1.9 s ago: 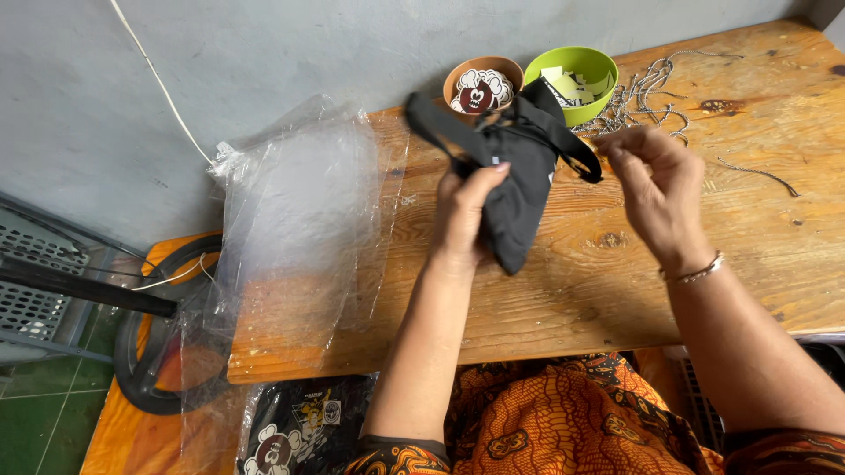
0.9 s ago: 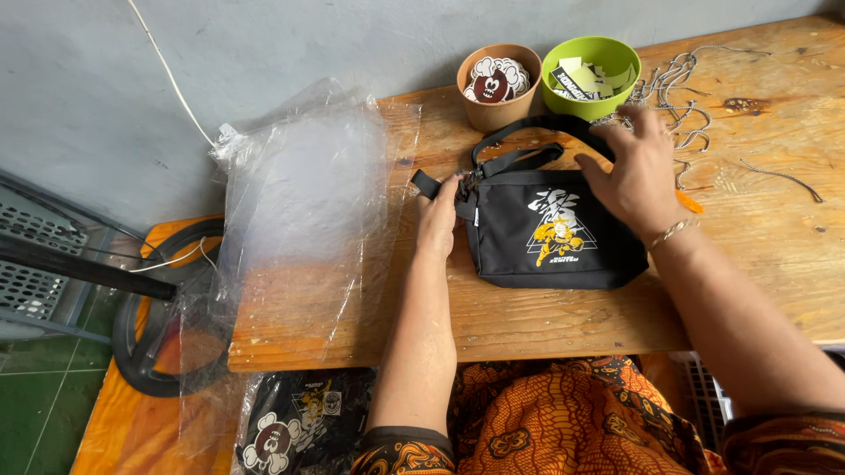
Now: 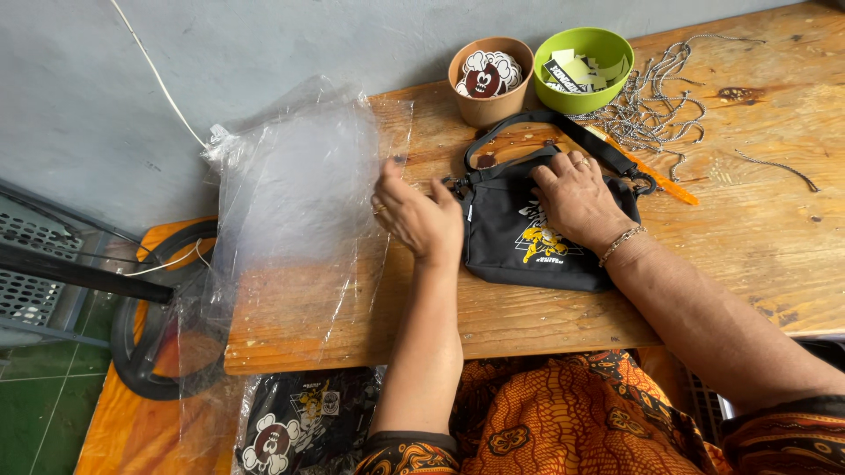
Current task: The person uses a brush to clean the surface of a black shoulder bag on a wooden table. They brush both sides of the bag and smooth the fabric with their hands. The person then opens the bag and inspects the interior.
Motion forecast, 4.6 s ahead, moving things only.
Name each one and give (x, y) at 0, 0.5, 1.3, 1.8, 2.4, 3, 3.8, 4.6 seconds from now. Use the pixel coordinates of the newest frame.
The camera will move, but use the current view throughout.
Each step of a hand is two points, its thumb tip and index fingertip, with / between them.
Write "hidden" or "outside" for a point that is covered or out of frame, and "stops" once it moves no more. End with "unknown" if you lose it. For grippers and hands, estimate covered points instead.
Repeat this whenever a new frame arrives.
orange toothbrush: (644, 169) (644, 169) (621, 135) (611, 138) (553, 175) (623, 181) (604, 161) (530, 212)
left hand: (431, 182)/(390, 162) (537, 216)/(532, 207) (538, 229)/(522, 190) (541, 229)/(524, 188) (545, 234)/(477, 172) (546, 236)/(483, 173) (526, 227)/(477, 171) (501, 186)/(483, 171)
right hand: (533, 191)/(541, 179) (516, 189)/(544, 148) (639, 137)/(646, 157) (621, 149)/(630, 156) (569, 188)/(565, 181) (647, 180)/(653, 178) (625, 165)/(632, 160) (541, 215)/(540, 209)

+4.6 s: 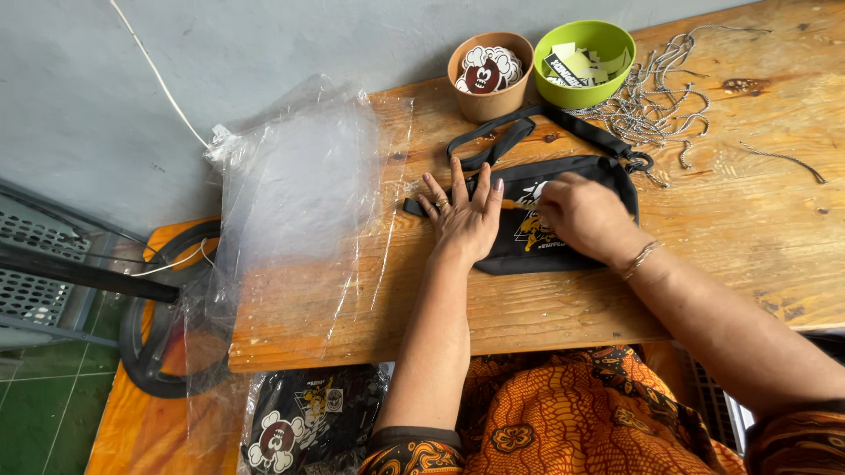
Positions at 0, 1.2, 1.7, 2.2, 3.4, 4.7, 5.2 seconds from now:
black shoulder bag with print: (547, 216) (546, 218) (545, 215) (539, 209) (525, 212) stops
orange toothbrush: (527, 206) (518, 237) (522, 247) (559, 230) (609, 204) (566, 176) (593, 191)
left hand: (502, 181)/(484, 167) (482, 207)/(477, 167) (483, 205)/(475, 165) (523, 187)/(518, 169) (560, 242)/(524, 182) (565, 246)/(516, 178) unknown
right hand: (542, 210)/(541, 205) (534, 236)/(531, 231) (547, 244)/(548, 248) (588, 231)/(585, 229) (646, 202)/(635, 203) (587, 177)/(584, 173) (614, 196)/(616, 193)

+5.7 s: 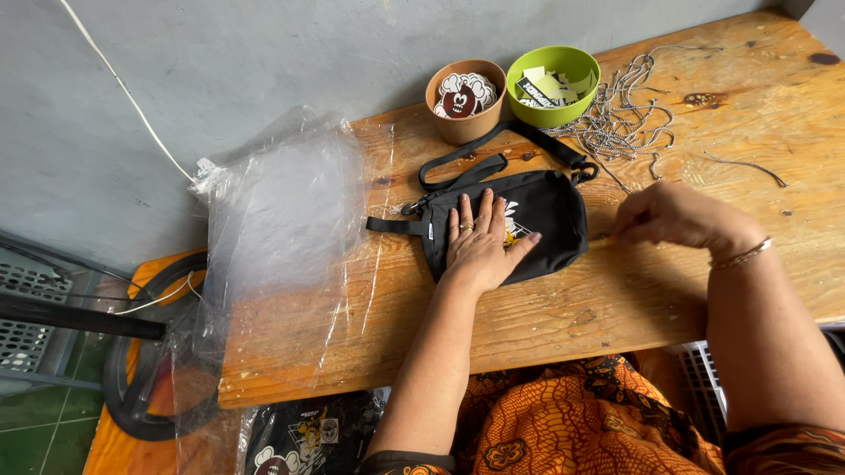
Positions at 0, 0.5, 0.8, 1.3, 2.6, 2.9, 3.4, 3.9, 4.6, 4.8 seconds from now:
orange toothbrush: (607, 243) (623, 197) (595, 206) (613, 230) (552, 251) (684, 192) (526, 271) (633, 186) (523, 179) (591, 184)
left hand: (537, 233)/(497, 198) (557, 261)/(497, 197) (559, 267)/(496, 197) (557, 271)/(497, 199) (478, 192)/(486, 187) (484, 193)/(487, 186) (479, 194)/(490, 189) (538, 239)/(508, 208) stops
right hand: (623, 243)/(617, 242) (645, 207)/(642, 203) (620, 208)/(621, 206) (648, 229)/(631, 228) (579, 246)/(584, 250) (711, 199)/(715, 184) (553, 261)/(558, 263) (669, 197)/(647, 180) (533, 184)/(529, 185) (620, 181)/(609, 176)

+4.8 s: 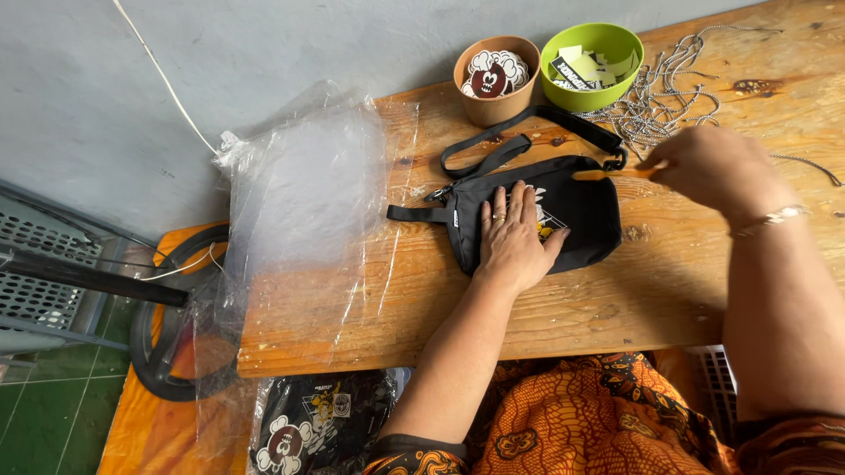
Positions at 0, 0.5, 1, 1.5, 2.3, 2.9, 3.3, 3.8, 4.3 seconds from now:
orange toothbrush: (623, 173) (530, 184) (576, 251) (617, 207) (588, 198) (587, 177) (568, 241) (599, 209) (587, 161)
left hand: (565, 233)/(529, 191) (462, 180)/(495, 168) (472, 171)/(496, 178) (543, 208)/(514, 182) (539, 220)/(511, 184) (510, 182)/(495, 172) (521, 188)/(501, 176) (562, 233)/(507, 182) (565, 236)/(506, 183)
right hand: (655, 172)/(643, 165) (560, 197)/(549, 186) (616, 242)/(594, 242) (654, 206)/(644, 201) (625, 197)/(611, 194) (623, 179)/(616, 177) (608, 236)/(608, 238) (640, 206)/(634, 205) (631, 162)/(624, 162)

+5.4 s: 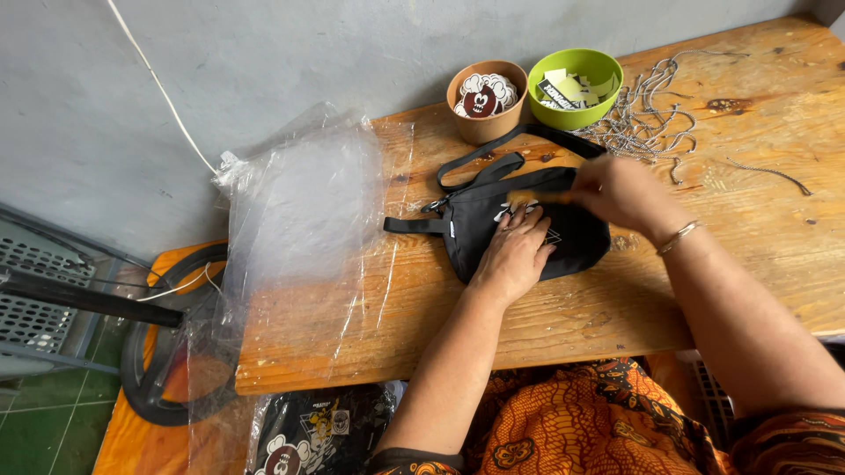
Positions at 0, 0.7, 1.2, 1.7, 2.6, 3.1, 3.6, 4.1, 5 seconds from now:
orange toothbrush: (547, 197) (498, 183) (607, 171) (487, 153) (543, 157) (536, 183) (568, 203) (650, 174) (675, 167)
left hand: (553, 248)/(550, 221) (556, 246)/(552, 214) (554, 245)/(547, 219) (557, 244)/(549, 216) (559, 243)/(550, 214) (558, 245)/(549, 214) (555, 241)/(549, 217) (554, 242)/(545, 216) (551, 253)/(530, 214)
right hand: (574, 197)/(574, 189) (515, 186)/(513, 179) (644, 162)/(639, 164) (500, 170)/(501, 166) (549, 163)/(556, 159) (560, 176)/(565, 171) (596, 205)/(608, 201) (668, 191)/(682, 197) (683, 186)/(699, 184)

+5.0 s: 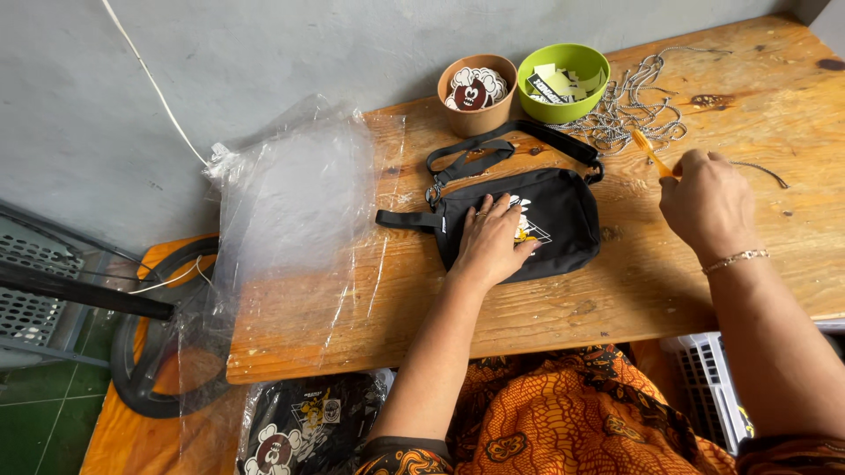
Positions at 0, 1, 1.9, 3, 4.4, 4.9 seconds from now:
black shoulder bag with print: (519, 226) (517, 234) (516, 229) (521, 243) stops
orange toothbrush: (657, 160) (640, 184) stops
left hand: (538, 244)/(518, 206) (452, 183)/(443, 194) (489, 192)/(477, 176) (491, 211)/(489, 199) (479, 200)/(465, 200) (468, 197)/(460, 198)
right hand: (666, 180)/(681, 178) (509, 189)/(511, 176) (514, 181)/(523, 172) (509, 209)/(508, 200) (528, 207)/(528, 194) (514, 205)/(531, 192)

